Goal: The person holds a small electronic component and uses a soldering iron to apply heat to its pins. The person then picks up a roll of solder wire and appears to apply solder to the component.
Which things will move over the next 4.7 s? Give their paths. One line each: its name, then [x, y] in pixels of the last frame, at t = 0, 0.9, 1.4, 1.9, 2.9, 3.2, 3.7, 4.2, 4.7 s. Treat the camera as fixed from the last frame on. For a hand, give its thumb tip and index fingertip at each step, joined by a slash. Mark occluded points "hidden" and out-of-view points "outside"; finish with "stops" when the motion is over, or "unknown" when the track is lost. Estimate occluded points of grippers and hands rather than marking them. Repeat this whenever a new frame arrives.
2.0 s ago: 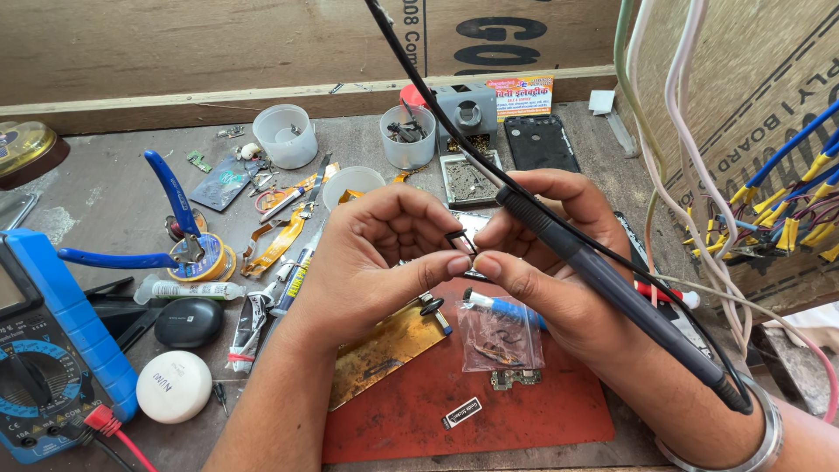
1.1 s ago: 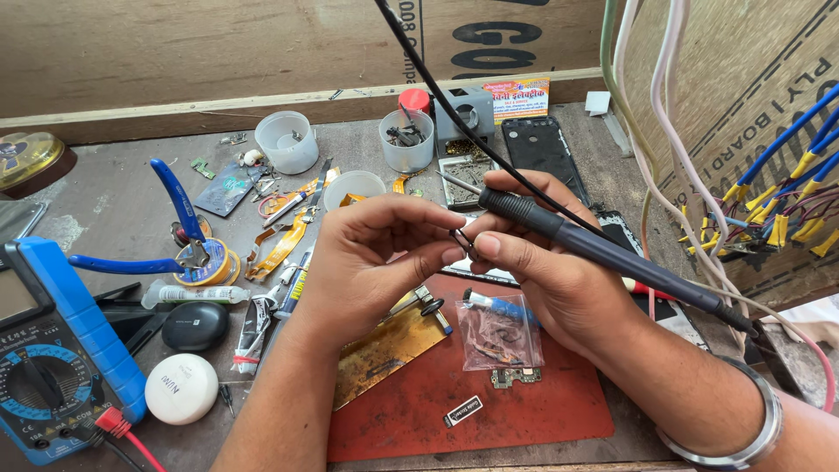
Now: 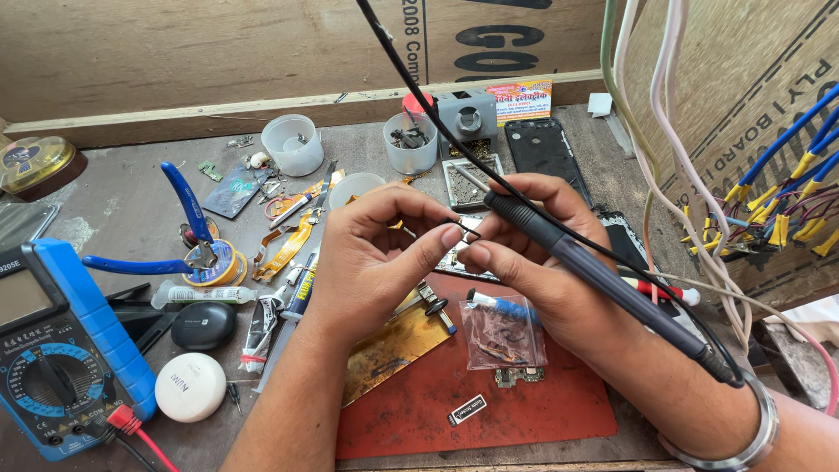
dark grey soldering iron: [587, 265] [580, 260] [588, 247] [606, 234] stops
small black frame component: [467, 232] [422, 210] [425, 214] [417, 218] stops
left hand: [450, 235]/[446, 223] [430, 226]/[418, 195] [428, 229]/[416, 203] [419, 231]/[408, 207] [422, 230]/[408, 207] unknown
right hand: [485, 251]/[497, 189] [488, 230]/[498, 175] [500, 213]/[500, 168] [509, 225]/[496, 194] [493, 240]/[486, 208] stops

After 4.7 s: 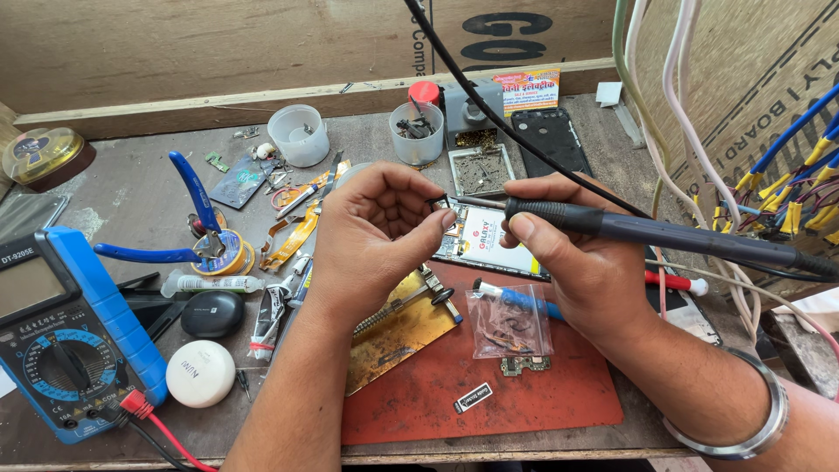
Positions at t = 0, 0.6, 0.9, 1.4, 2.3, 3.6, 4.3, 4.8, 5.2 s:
dark grey soldering iron: [634, 228] [634, 229] [634, 229] [635, 229] [643, 229] [582, 289] [591, 279] stops
small black frame component: [442, 202] [442, 202] [443, 202] [443, 203] [445, 204] [460, 256] [461, 252] [463, 246] [463, 237]
left hand: [449, 218]/[434, 195] [451, 217]/[436, 194] [451, 219]/[436, 196] [452, 220]/[438, 197] [451, 221]/[439, 197] [452, 255]/[438, 217] [443, 245]/[415, 199] [443, 251]/[415, 211] [442, 248]/[419, 210]

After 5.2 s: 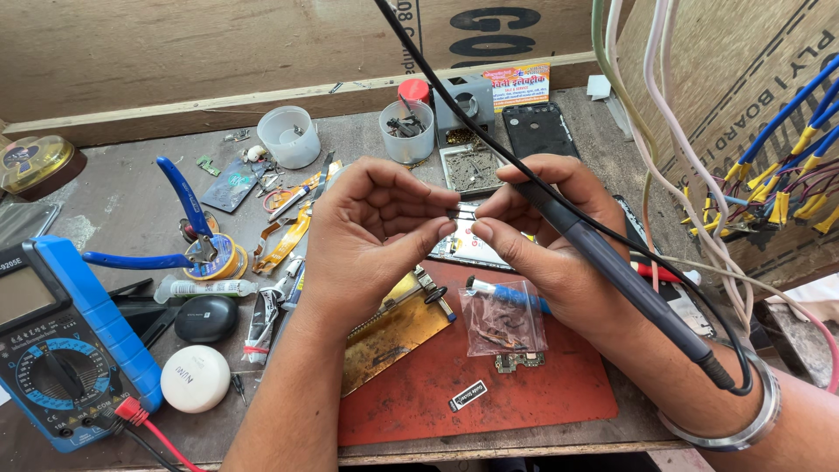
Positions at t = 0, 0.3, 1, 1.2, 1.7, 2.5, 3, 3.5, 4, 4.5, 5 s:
small black frame component: [464, 215] [466, 215] [472, 214] [469, 213] [467, 218] [467, 218] [468, 232] [433, 214] [406, 186] [408, 193] [409, 194]
left hand: [444, 227]/[421, 190] [453, 236]/[426, 193] [449, 237]/[422, 192] [448, 234]/[421, 189] [445, 226]/[416, 180] [444, 238]/[426, 210] [447, 233]/[430, 203] [437, 227]/[418, 194] [406, 202]/[401, 164] stops
right hand: [488, 233]/[505, 175] [490, 234]/[514, 173] [494, 227]/[521, 172] [498, 226]/[525, 170] [493, 230]/[517, 170] [493, 225]/[516, 169] [492, 225]/[516, 170] [512, 202]/[511, 160] [498, 224]/[498, 191] [490, 235]/[501, 209] [488, 236]/[495, 210]

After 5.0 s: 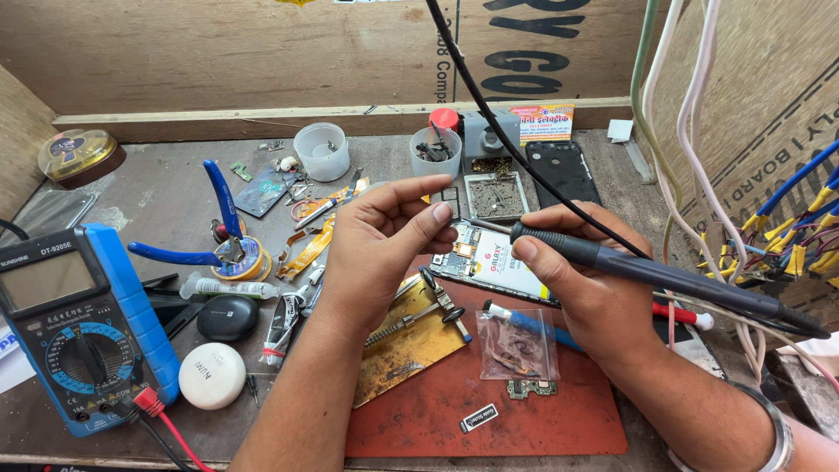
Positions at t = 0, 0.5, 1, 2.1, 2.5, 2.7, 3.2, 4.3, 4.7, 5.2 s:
dark grey soldering iron: [629, 267] [629, 267] [628, 266] [635, 258] [642, 254] [638, 254] [608, 283] stops
small black frame component: [448, 206] [450, 205] [450, 205] [451, 201] [453, 200] [455, 203] [480, 245] [478, 254] [474, 244] [484, 250]
left hand: [443, 211]/[447, 181] [443, 211]/[449, 181] [442, 211]/[448, 180] [442, 208]/[448, 176] [443, 207]/[449, 177] [450, 212]/[454, 185] [475, 253]/[461, 240] [464, 256]/[458, 252] [458, 245]/[448, 242] [472, 256]/[474, 234]
right hand: [521, 250]/[528, 227] [518, 250]/[527, 227] [517, 249]/[527, 227] [526, 240]/[532, 219] [539, 222]/[541, 200] [556, 215]/[551, 183] [508, 263]/[519, 210] [500, 261]/[512, 220] [508, 256]/[520, 215] [511, 260]/[521, 219]

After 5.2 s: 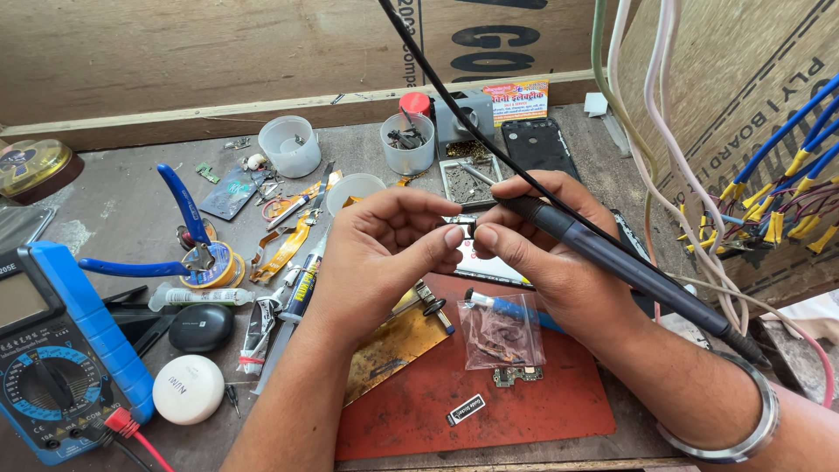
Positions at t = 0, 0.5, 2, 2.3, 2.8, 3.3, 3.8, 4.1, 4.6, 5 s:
dark grey soldering iron: [598, 250] [588, 261] [610, 233] [616, 219] [567, 110] [485, 96] [502, 119] stops
small black frame component: [465, 229] [469, 236] [467, 212] [426, 195] [422, 190] [416, 196] [426, 205] [419, 200] [307, 150] hidden
clear plastic parts bag: [502, 334] [502, 334] [502, 334] [502, 334] [502, 334] [502, 334] [502, 334] [509, 335] [477, 255] [301, 161]
left hand: [453, 237]/[454, 214] [459, 243]/[460, 233] [455, 235]/[452, 207] [418, 208]/[414, 196] [416, 197]/[409, 191] [417, 203]/[422, 182] [426, 210]/[420, 199] [421, 203]/[413, 195] [307, 158]/[298, 156] [217, 159]/[211, 162]
right hand: [493, 238]/[501, 194] [485, 246]/[495, 203] [520, 206]/[519, 165] [534, 181]/[525, 145] [507, 101]/[517, 99] [428, 131]/[443, 99] [525, 339]/[514, 263] [541, 356]/[532, 290] [509, 261]/[501, 239] [301, 155]/[309, 119]

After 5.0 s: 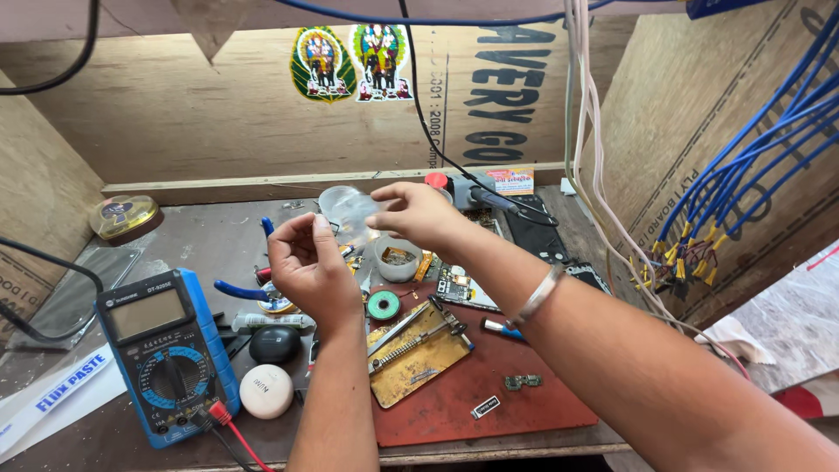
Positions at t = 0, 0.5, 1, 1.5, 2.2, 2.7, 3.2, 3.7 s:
small black frame component: hidden hidden hidden [414, 231] [456, 257] [456, 262] [471, 251] [473, 251]
clear plastic parts bag: [354, 220] [340, 229] [327, 238] [315, 245] stops
plastic cup with orange parts: [397, 258] [392, 238] [381, 220] [385, 214] stops
thin dark plastic strip: [421, 376] [421, 376] [421, 376] [443, 323] [472, 251] [489, 250] [475, 245] [477, 243]
left hand: [316, 217]/[311, 219] [332, 214]/[328, 213] [347, 214]/[343, 211] [409, 232]/[407, 224] [452, 265]/[451, 247] [466, 274]/[464, 227] [472, 263]/[469, 235] [469, 260]/[470, 235]
right hand: [365, 216]/[367, 193] [378, 256]/[384, 208] [386, 251]/[389, 230] [442, 392]/[427, 379] [492, 261]/[486, 237] [495, 256]/[502, 241] [490, 260]/[495, 254] [498, 247]/[495, 241]

